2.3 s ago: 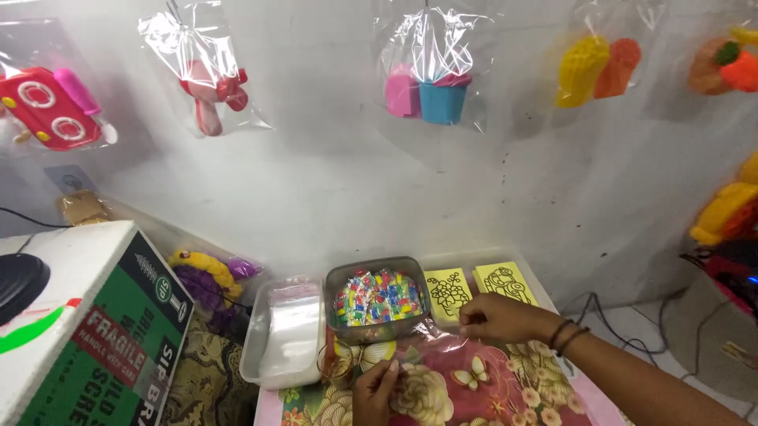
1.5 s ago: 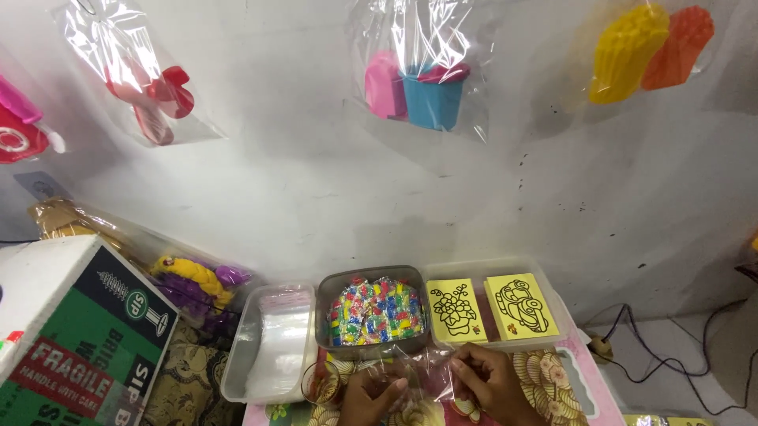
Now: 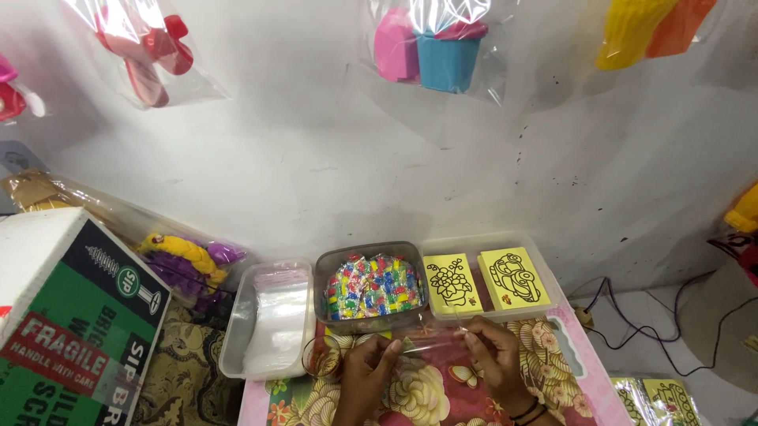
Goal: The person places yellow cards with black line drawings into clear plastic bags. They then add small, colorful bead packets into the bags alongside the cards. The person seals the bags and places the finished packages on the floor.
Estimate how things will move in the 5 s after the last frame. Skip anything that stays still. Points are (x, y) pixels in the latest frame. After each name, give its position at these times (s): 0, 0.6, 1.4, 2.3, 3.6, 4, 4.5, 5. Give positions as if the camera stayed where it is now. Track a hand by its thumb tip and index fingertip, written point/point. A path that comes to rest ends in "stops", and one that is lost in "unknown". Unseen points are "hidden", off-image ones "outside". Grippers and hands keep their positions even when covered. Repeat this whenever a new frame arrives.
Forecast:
left hand: (399, 345)/(400, 358) (399, 346)/(403, 356) (399, 351)/(398, 369) (382, 346)/(404, 356) (281, 369)/(285, 350) (292, 363)/(297, 367) (355, 383)/(303, 368) (344, 379)/(302, 368)
right hand: (467, 338)/(456, 341) (457, 349)/(441, 341) (470, 335)/(449, 344) (481, 329)/(457, 349) (483, 315)/(455, 340) stops

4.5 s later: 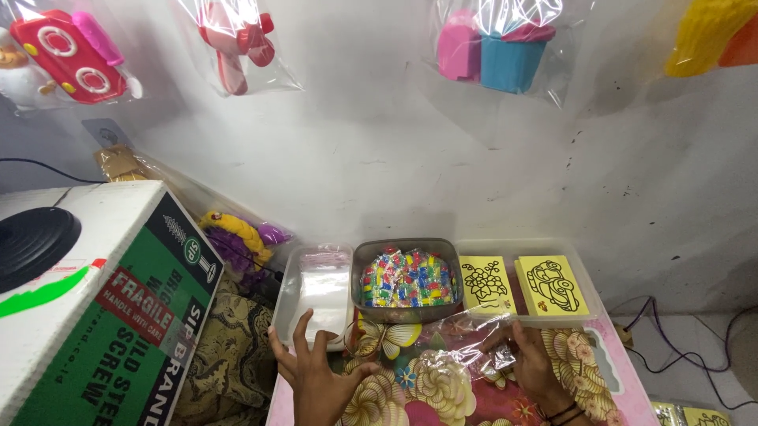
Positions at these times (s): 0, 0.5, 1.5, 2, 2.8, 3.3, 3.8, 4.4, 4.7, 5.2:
clear plastic bag: (467, 341) (469, 340) (468, 337) (471, 358) (465, 351) (464, 346) stops
left hand: (387, 369)/(337, 350) (374, 365)/(336, 350) (382, 366)/(343, 331) (426, 371)/(446, 362) (437, 355)/(443, 364) (434, 343)/(435, 364) (426, 343)/(427, 364) (425, 342)/(434, 359) stops
right hand: (519, 323)/(487, 348) (518, 323)/(489, 345) (505, 343)/(488, 345) (511, 350)/(498, 349) (498, 356)/(485, 357) (506, 331)/(488, 344) (511, 332)/(493, 332) (516, 329)/(486, 315) (519, 330)/(491, 324) (527, 334)/(507, 309)

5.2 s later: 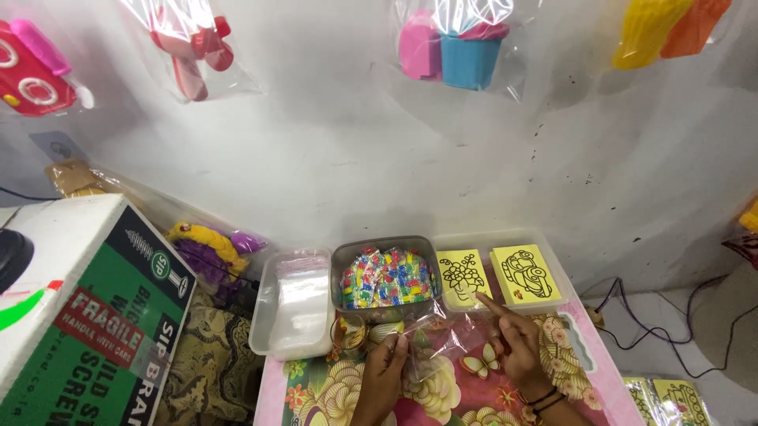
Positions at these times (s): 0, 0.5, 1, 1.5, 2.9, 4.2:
clear plastic bag: (442, 334) (437, 337) (435, 344) (430, 333) (430, 338) (418, 329)
left hand: (403, 340)/(414, 357) (402, 340)/(413, 357) (394, 344)/(411, 350) (390, 339)/(409, 343) (390, 337)/(404, 334) (379, 331)/(401, 344)
right hand: (502, 322)/(482, 299) (492, 296)/(479, 288) (444, 259)/(430, 259) (419, 291)/(403, 274) (476, 284)/(471, 252) (502, 267)/(483, 227)

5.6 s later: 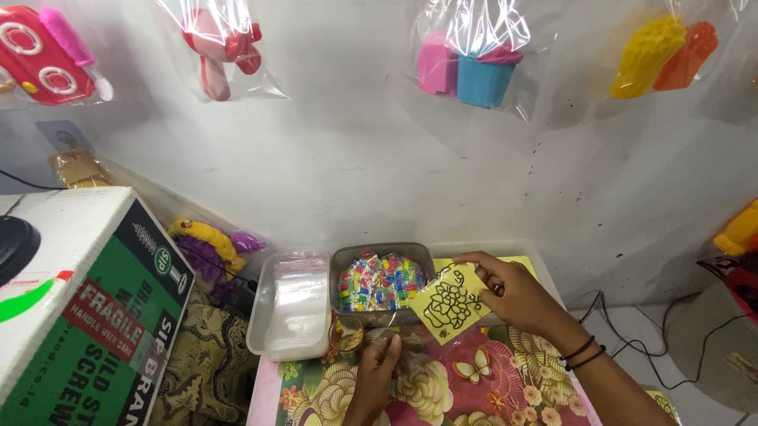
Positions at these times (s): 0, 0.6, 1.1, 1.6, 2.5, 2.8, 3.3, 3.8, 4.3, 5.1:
yellow card with flower drawing: (450, 302) (432, 322) (432, 324) (428, 328) (425, 331) (426, 331) (430, 334) (427, 336) stops
right hand: (489, 296)/(455, 262) (450, 302)/(442, 281) (453, 307)/(442, 284) (452, 311)/(447, 301) (451, 318)/(448, 303) (454, 316)/(453, 307) (455, 316)/(454, 306) (457, 320)/(452, 309) (454, 320)/(452, 310) (450, 323)/(445, 315)

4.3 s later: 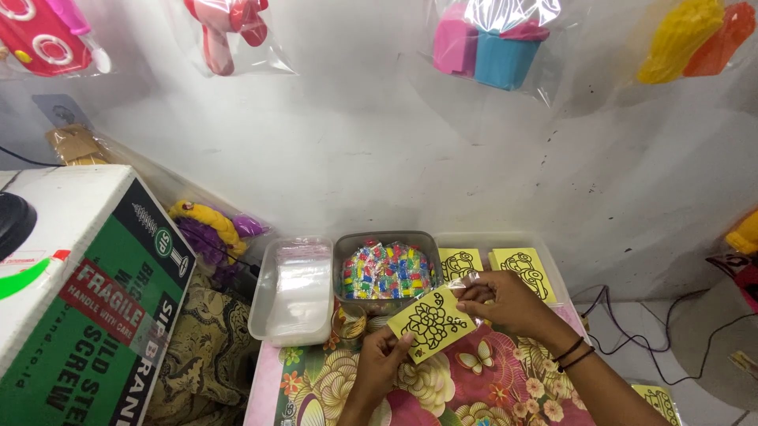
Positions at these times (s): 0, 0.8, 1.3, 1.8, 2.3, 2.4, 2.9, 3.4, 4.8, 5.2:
small colorful bead packet: hidden hidden hidden hidden hidden hidden hidden (366, 287) (479, 280) (468, 289)
right hand: (463, 308)/(461, 298) (458, 311)/(453, 303) (463, 296)/(460, 290) (470, 284)/(454, 275) (473, 250)/(459, 240) (452, 250)/(440, 243) (372, 290)/(382, 284) (362, 286)/(397, 302) (497, 272)/(498, 272) (485, 283)/(483, 280)

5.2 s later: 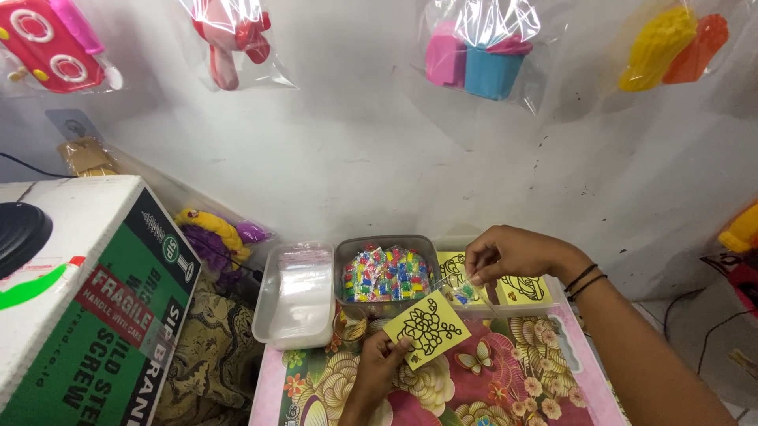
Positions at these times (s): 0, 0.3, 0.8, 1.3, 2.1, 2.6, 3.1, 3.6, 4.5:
clear plastic bag: (430, 327) (431, 329) (430, 329) (432, 335) (435, 338) stops
yellow card with flower drawing: (426, 329) (426, 332) (426, 333) (430, 337) (433, 343) stops
small colorful bead packet: (462, 292) (442, 300) (428, 306) (429, 320) (411, 336) (408, 340) (409, 341) (405, 344) (403, 344)
left hand: (409, 341)/(414, 338) (409, 344)/(414, 341) (408, 345)/(412, 343) (412, 356)/(416, 345) (411, 348)/(417, 355) (414, 354)/(421, 356) stops
right hand: (478, 286)/(475, 283) (455, 293)/(457, 283) (443, 296)/(436, 279) (443, 314)/(441, 309) (423, 323)/(430, 317) (420, 323)/(426, 318) (424, 329)/(428, 318) (421, 329)/(421, 324) (419, 337)/(425, 329)

